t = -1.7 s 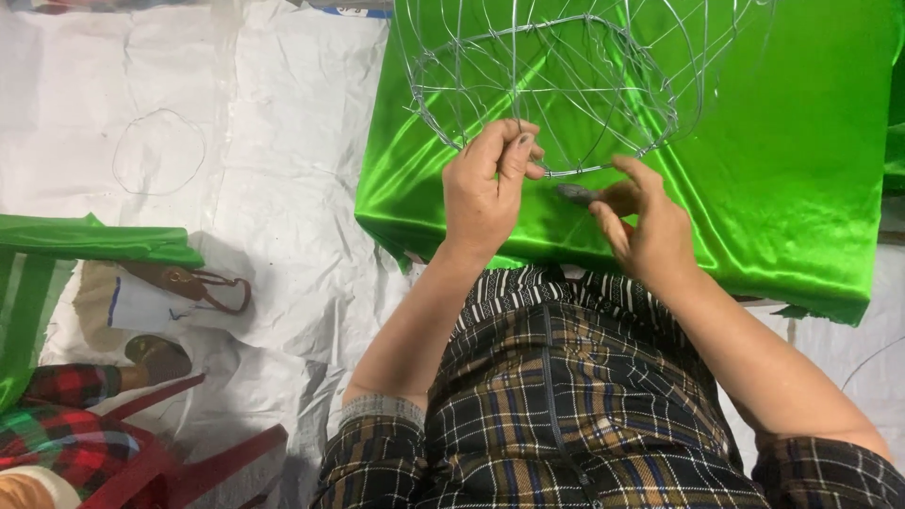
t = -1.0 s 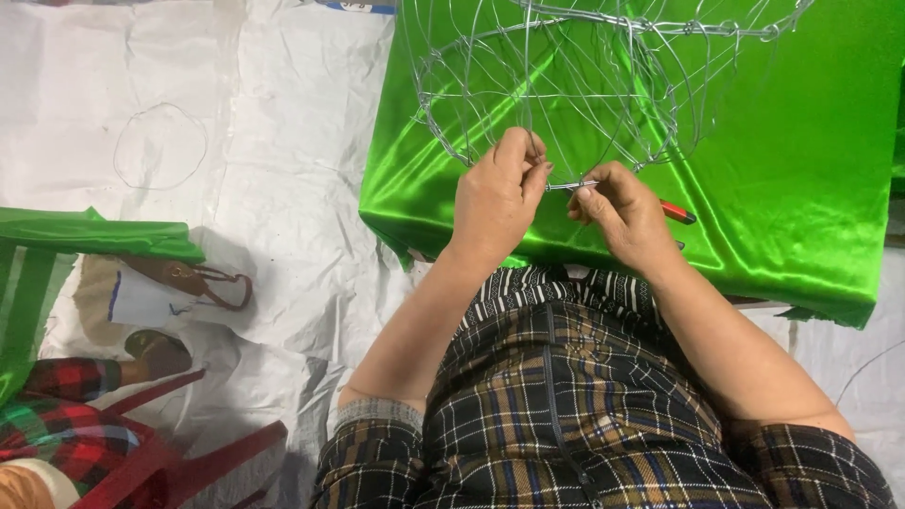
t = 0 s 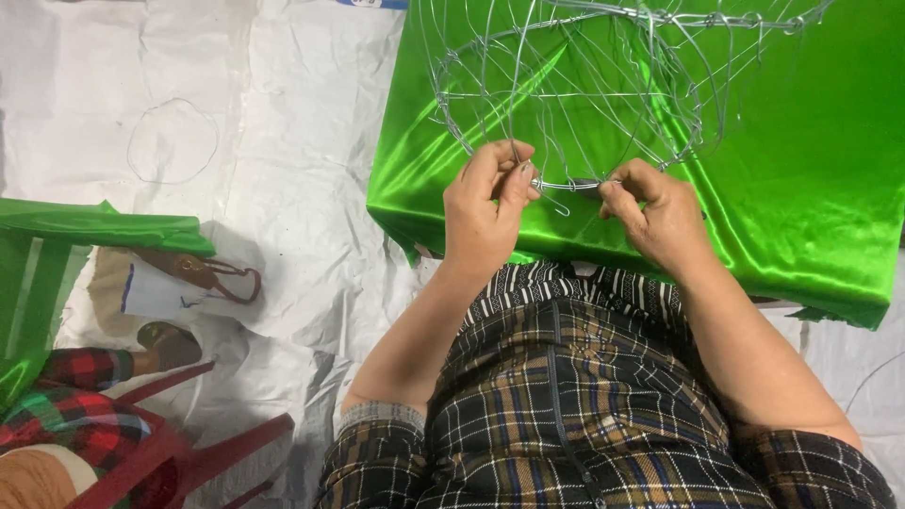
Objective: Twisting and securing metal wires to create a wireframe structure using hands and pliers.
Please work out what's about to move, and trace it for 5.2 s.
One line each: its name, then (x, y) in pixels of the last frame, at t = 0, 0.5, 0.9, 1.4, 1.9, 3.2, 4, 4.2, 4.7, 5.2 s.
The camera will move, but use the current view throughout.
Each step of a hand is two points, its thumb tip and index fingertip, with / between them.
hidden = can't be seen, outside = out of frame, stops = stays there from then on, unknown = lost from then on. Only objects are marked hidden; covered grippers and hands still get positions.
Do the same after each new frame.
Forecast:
silver wire basket frame: (594, 71) (604, 67) (600, 76) (586, 74) (589, 73) (621, 55) (618, 50) (594, 48) (586, 37) (590, 28)
left hand: (520, 168)/(527, 156) (506, 166)/(511, 161) (523, 165)/(524, 163) (536, 175)/(539, 169) (566, 204)/(563, 186) (602, 202)/(606, 195) (585, 207)/(591, 191) (583, 169)/(597, 168) (582, 146)/(598, 146) (580, 154)/(568, 109)
right hand: (603, 189)/(610, 194) (598, 187)/(613, 199) (598, 190)/(610, 201) (593, 191)/(600, 195) (596, 190)/(602, 197) (590, 166)/(591, 158) (616, 175)/(617, 163) (676, 174)/(668, 174) (596, 162)/(607, 155) (613, 143)/(617, 145)

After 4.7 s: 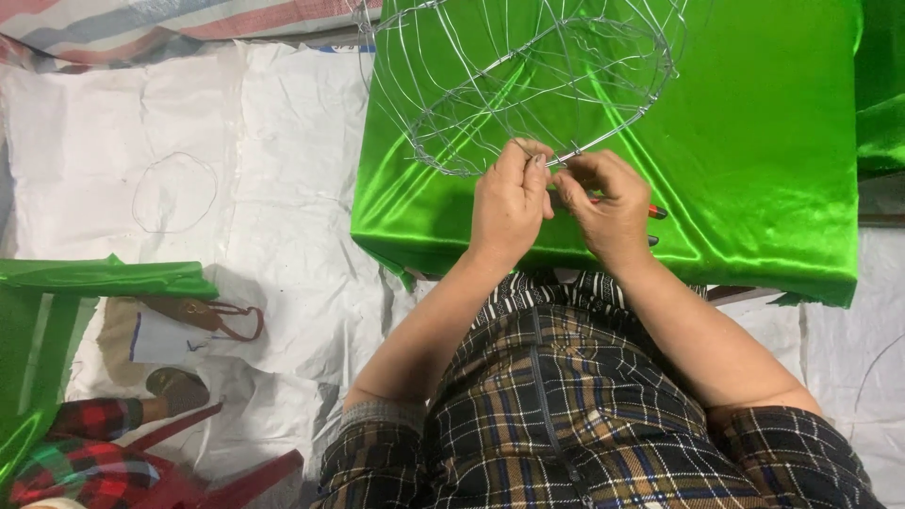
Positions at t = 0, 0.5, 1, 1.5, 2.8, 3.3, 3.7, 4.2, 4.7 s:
silver wire basket frame: (526, 64) (527, 56) (547, 39) (527, 46) (521, 48) (525, 51) (525, 65) (528, 79) (533, 84)
red and black pliers: (629, 216) (629, 216) (629, 216) (629, 216) (579, 216) (639, 203) (569, 228) (540, 223) (543, 231)
left hand: (533, 159)/(550, 158) (530, 165)/(514, 127) (556, 134)/(552, 120) (565, 147)/(548, 141) (557, 129)/(556, 130) (561, 132)/(557, 126) (545, 152)/(546, 151) (535, 167)/(534, 167) (536, 174)/(534, 168)
right hand: (553, 172)/(563, 165) (567, 154)/(571, 156) (586, 141)/(585, 146) (575, 156)/(579, 161) (580, 236)/(586, 186) (638, 225)/(625, 171) (598, 257)/(550, 215) (586, 255)/(540, 218) (565, 241)/(549, 237)

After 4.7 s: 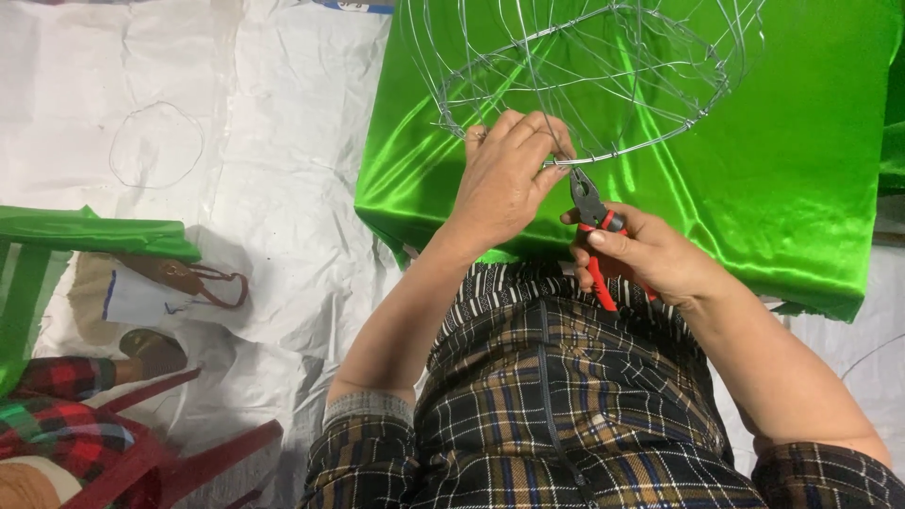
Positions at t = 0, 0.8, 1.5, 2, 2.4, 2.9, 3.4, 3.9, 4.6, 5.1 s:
silver wire basket frame: (577, 64) (585, 59) (586, 61) (587, 67) (589, 65) (593, 68) (641, 88) (634, 83) (641, 77) (647, 78)
red and black pliers: (600, 232) (595, 226) (594, 220) (582, 237) (590, 242) (597, 239) (720, 263) (656, 225) (692, 214) (692, 214)
left hand: (568, 163)/(565, 157) (585, 160)/(562, 162) (580, 160)/(561, 161) (569, 171)/(556, 173) (567, 180)/(555, 185) (560, 199)/(559, 192) (574, 226)/(579, 199) (603, 221)/(588, 183) (601, 211)/(579, 187) (590, 211)/(579, 196)
right hand: (588, 236)/(568, 230) (566, 245)/(569, 234) (582, 236)/(587, 214) (565, 255)/(569, 234) (556, 263)/(555, 249) (580, 258)/(578, 247) (703, 286)/(682, 241) (663, 242)/(662, 204) (592, 220)/(595, 175) (576, 212)/(584, 194)

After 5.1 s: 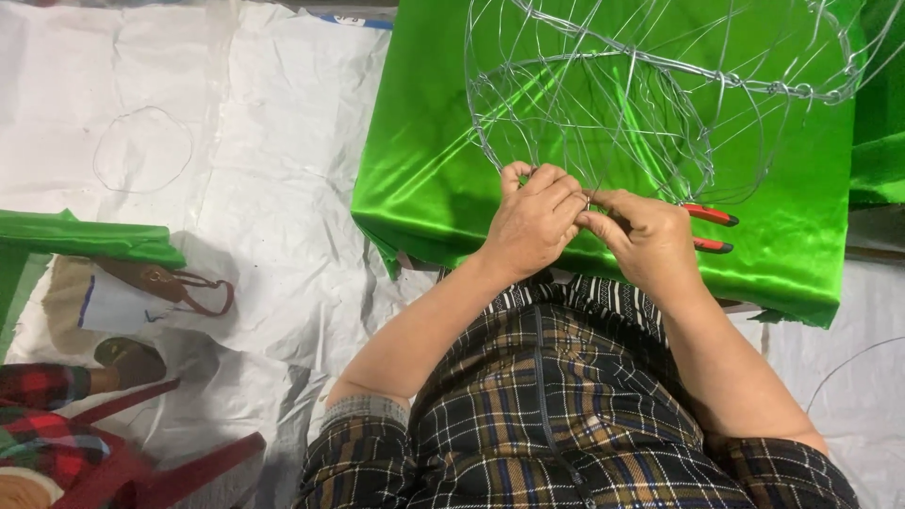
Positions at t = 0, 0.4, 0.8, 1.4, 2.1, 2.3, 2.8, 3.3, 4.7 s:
red and black pliers: (686, 222) (686, 222) (686, 222) (658, 211) (686, 292) (630, 322) (618, 249) (620, 236) (617, 239)
left hand: (587, 217)/(576, 203) (584, 212)/(576, 211) (583, 210)/(576, 211) (585, 220)/(582, 204) (579, 205)/(569, 194) (574, 203)/(563, 194) (578, 214)/(566, 204) (577, 208)/(565, 203) (579, 206)/(565, 199)
right hand: (575, 217)/(582, 200) (583, 218)/(590, 188) (587, 219)/(586, 201) (672, 253)/(676, 210) (690, 334)/(655, 288) (666, 373)/(598, 328) (630, 306)/(606, 263) (648, 294)/(622, 251) (634, 285)/(622, 276)

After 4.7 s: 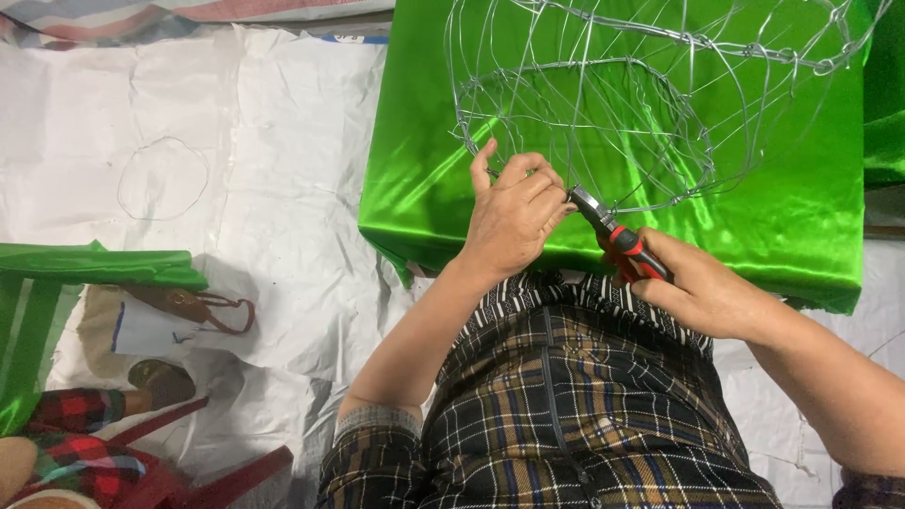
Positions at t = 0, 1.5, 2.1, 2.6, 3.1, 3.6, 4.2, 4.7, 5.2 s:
silver wire basket frame: (625, 93) (624, 81) (627, 73) (633, 72) (640, 98) (623, 103) (621, 134) (627, 120) (630, 88)
red and black pliers: (618, 238) (619, 231) (621, 235) (620, 232) (606, 237) (600, 247) (630, 260) (651, 264) (640, 244)
left hand: (577, 207)/(563, 202) (573, 213)/(565, 206) (576, 198)/(563, 200) (579, 199)/(569, 204) (558, 210)/(556, 206) (556, 272)/(557, 270) (501, 288)/(500, 258) (559, 154)/(581, 169) (609, 47)/(637, 42)
right hand: (639, 282)/(627, 274) (642, 266)/(643, 259) (644, 276)/(635, 256) (643, 257)/(650, 238) (623, 260)/(632, 252) (618, 275)/(624, 262) (640, 293)/(641, 278) (654, 298)/(645, 280) (643, 289)/(639, 259)

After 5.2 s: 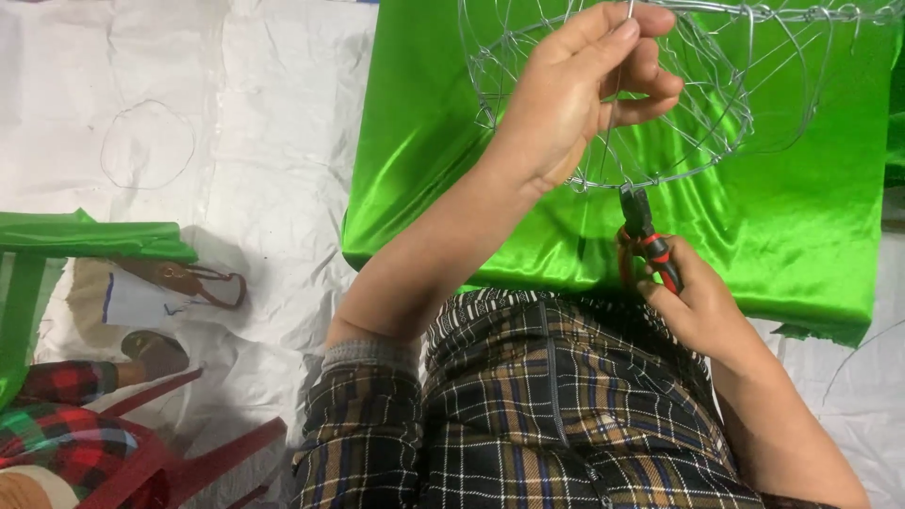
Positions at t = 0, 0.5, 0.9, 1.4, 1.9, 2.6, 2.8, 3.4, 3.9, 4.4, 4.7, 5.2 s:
silver wire basket frame: (651, 73) (659, 63) (657, 56) (653, 61) (654, 64) (656, 65) (654, 62) (641, 66) (650, 69) (653, 68) (644, 72) (635, 71)
red and black pliers: (646, 240) (650, 215) (658, 201) (643, 201) (636, 201) (645, 203) (638, 206) (635, 209) (641, 202) (652, 213) (680, 235) (677, 247)
left hand: (634, 31)/(666, 26) (643, 18)/(675, 10) (644, 8)/outside (647, 20)/(678, 12) (632, 23)/(665, 16) (624, 30)/(653, 21) (627, 23)/(657, 13) (579, 192)/(587, 142) (584, 186)/(594, 162) (593, 195)/(589, 191) (589, 199)/(580, 186) (581, 176)/(573, 172)
right hand: (646, 286)/(643, 254) (688, 254)/(686, 239) (702, 233)/(696, 227) (668, 226)/(682, 213) (673, 231)/(679, 221) (684, 233)/(688, 228) (684, 233)/(677, 227) (665, 245)/(661, 196) (688, 220)/(687, 191) (714, 233)/(709, 170) (712, 278)/(698, 203) (688, 287)/(681, 220)

